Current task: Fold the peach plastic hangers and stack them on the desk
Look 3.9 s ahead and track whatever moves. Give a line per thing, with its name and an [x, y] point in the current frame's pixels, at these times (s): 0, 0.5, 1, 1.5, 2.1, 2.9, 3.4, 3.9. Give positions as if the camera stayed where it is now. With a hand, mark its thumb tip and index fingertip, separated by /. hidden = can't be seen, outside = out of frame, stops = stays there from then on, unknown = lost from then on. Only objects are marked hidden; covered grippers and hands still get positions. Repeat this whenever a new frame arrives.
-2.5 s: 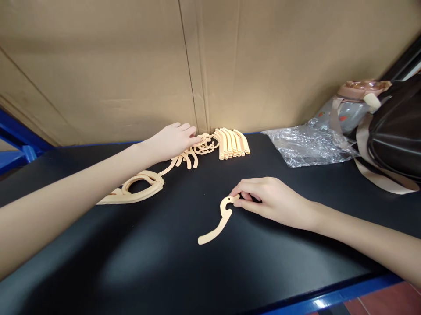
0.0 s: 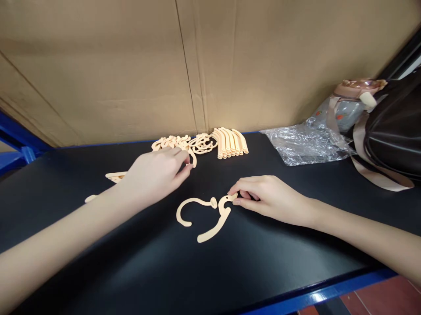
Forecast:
peach hanger end clip: hidden hidden [181, 137] [224, 213] [223, 220] [221, 212] [221, 212] [216, 217]
left hand: [190, 164]/[186, 168] [196, 159]/[189, 163] [187, 150]/[176, 155] [216, 228]/[209, 240] [226, 240]/[214, 240] [216, 227]/[219, 226] [215, 225]/[218, 223] [205, 209]/[205, 208]
right hand: [235, 201]/[232, 200] [235, 201]/[232, 200] [235, 200]/[231, 200] [235, 200]/[224, 177] [240, 205]/[233, 200] [238, 203]/[234, 198] [236, 202]/[233, 197] [248, 163]/[245, 163]

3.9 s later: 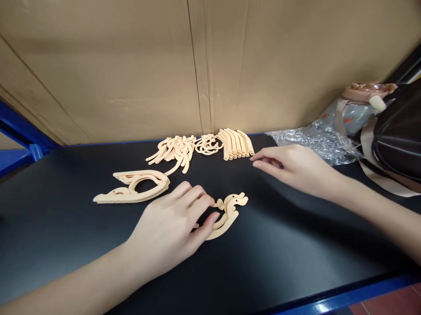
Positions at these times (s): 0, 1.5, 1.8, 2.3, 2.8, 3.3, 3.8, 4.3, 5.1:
peach hanger hook: [205, 203] [199, 200] [201, 202] [201, 204] [201, 204] [196, 202] [202, 202] [207, 205] [210, 199]
long peach hanger arm: hidden [258, 138] [246, 141] [225, 174] [226, 177] [222, 183] [225, 186] stops
long peach hanger arm: hidden [258, 134] [247, 138] [224, 171] [226, 173] [222, 179] stops
left hand: [214, 211]/[213, 209] [200, 214]/[213, 208] [204, 220]/[215, 204] [206, 225]/[217, 211] [205, 224]/[215, 210] [196, 203]/[195, 200] [187, 213]/[195, 203] [182, 217]/[197, 221] [200, 220]/[202, 215]
right hand: [256, 165]/[252, 164] [260, 138]/[272, 147] [250, 147]/[259, 152] [231, 173]/[237, 174] [232, 178]/[233, 173] [225, 185]/[228, 180] [241, 159]/[234, 170] [238, 166]/[236, 178] [221, 210]/[230, 211]

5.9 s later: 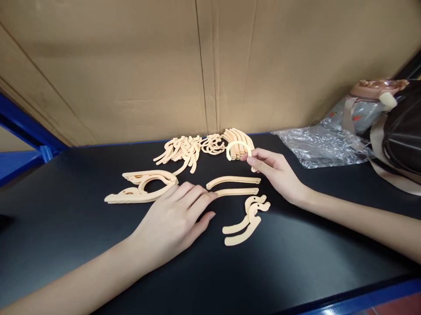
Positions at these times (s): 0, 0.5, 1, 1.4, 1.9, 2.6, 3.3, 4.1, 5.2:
peach hanger hook: [241, 144] [240, 145] [239, 148] [235, 153] [230, 161] [240, 169] [239, 174] stops
long peach hanger arm: [232, 192] [217, 188] [197, 214] [208, 214] [197, 216] [201, 212] [200, 210] [197, 211] [194, 211]
left hand: [211, 210]/[215, 198] [193, 193]/[187, 199] [192, 178]/[196, 190] [212, 207]/[205, 227] [216, 218]/[217, 225] [218, 220]/[226, 218] [216, 217]/[229, 211] [214, 216]/[222, 210] [206, 214]/[221, 203]
right hand: [247, 160]/[242, 164] [244, 164]/[246, 172] [243, 169]/[238, 145] [239, 176]/[233, 173] [236, 192]/[225, 169] [242, 200]/[225, 156] [238, 208]/[224, 177] [236, 199]/[222, 167] [234, 198]/[222, 173]

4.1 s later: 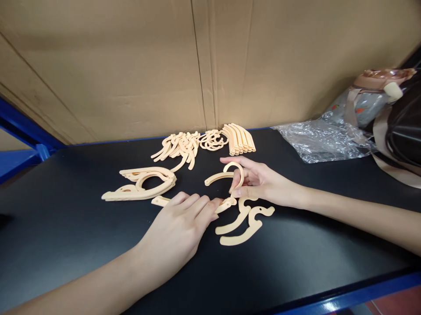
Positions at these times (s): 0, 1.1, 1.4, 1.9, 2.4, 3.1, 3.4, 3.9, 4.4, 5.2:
peach hanger hook: [238, 166] [238, 168] [239, 169] [230, 172] [208, 157] [198, 163] [200, 165] [203, 165] [203, 165] [201, 162]
long peach hanger arm: [194, 207] [192, 208] [192, 208] [204, 226] [171, 238] [178, 234] [175, 232] [177, 236] [174, 236] [176, 227]
long peach hanger arm: [227, 175] [227, 175] [227, 175] [227, 175] [229, 175] [236, 176] [233, 183] [231, 188] [231, 191] [232, 196]
left hand: [212, 213]/[219, 207] [204, 211]/[219, 200] [210, 212]/[220, 202] [220, 221]/[226, 204] [213, 198]/[214, 193] [204, 183]/[215, 185] [200, 181]/[215, 189] [208, 189]/[218, 189] [208, 193]/[216, 192] [209, 195]/[216, 198]
right hand: [234, 195]/[220, 163] [231, 194]/[220, 169] [230, 195]/[221, 173] [229, 193]/[219, 166] [233, 176]/[228, 167] [233, 185]/[235, 182] [232, 186]/[224, 180] [235, 185]/[222, 179] [234, 191]/[222, 180] [232, 201]/[230, 189]

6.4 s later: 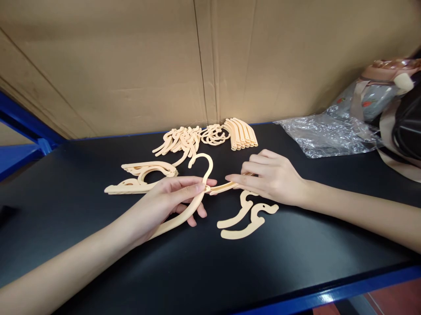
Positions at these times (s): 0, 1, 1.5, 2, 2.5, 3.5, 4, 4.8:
peach hanger hook: [208, 157] [208, 156] [206, 156] [206, 157] [214, 159] [231, 150] [229, 160] [229, 173]
long peach hanger arm: [179, 220] [181, 218] [185, 215] [185, 214] [194, 207] [219, 202] [224, 190] [231, 190]
long peach hanger arm: [234, 185] [236, 192] [236, 192] [235, 189] [236, 188] [235, 147] [230, 151] [228, 167]
left hand: [210, 184]/[218, 183] [212, 188]/[217, 189] [214, 190]/[219, 196] [212, 190]/[212, 207] [212, 203]/[199, 214] [216, 209]/[223, 197] [210, 195]/[217, 187] [208, 194]/[212, 191]
right hand: [237, 180]/[230, 177] [236, 193]/[231, 184] [237, 196]/[230, 185] [235, 195]/[232, 193] [234, 199]/[231, 179] [237, 170]/[241, 169] [248, 165]/[237, 160] [242, 167]/[235, 174]

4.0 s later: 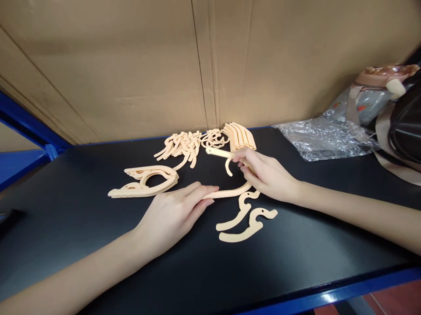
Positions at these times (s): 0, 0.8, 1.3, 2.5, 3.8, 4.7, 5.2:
peach hanger hook: [228, 164] [228, 177] [229, 175] [230, 177] [230, 177] [229, 180] [224, 175]
peach hanger end clip: [238, 218] [238, 218] [238, 218] [215, 225] [198, 206] [200, 197] [199, 200]
long peach hanger arm: [224, 193] [230, 193] [232, 192] [232, 192] [232, 192] [232, 196] [230, 199]
long peach hanger arm: [229, 155] [228, 171] stops
left hand: [210, 198]/[216, 190] [208, 197]/[211, 194] [207, 198]/[217, 193] [220, 239]/[225, 226] [213, 203]/[210, 196] [208, 199]/[205, 199] [207, 198]/[193, 212]
right hand: [246, 169]/[236, 163] [240, 170]/[234, 178] [241, 169]/[235, 176] [236, 180]/[231, 182] [237, 179]/[230, 183] [235, 201]/[234, 198] [234, 203]/[234, 198]

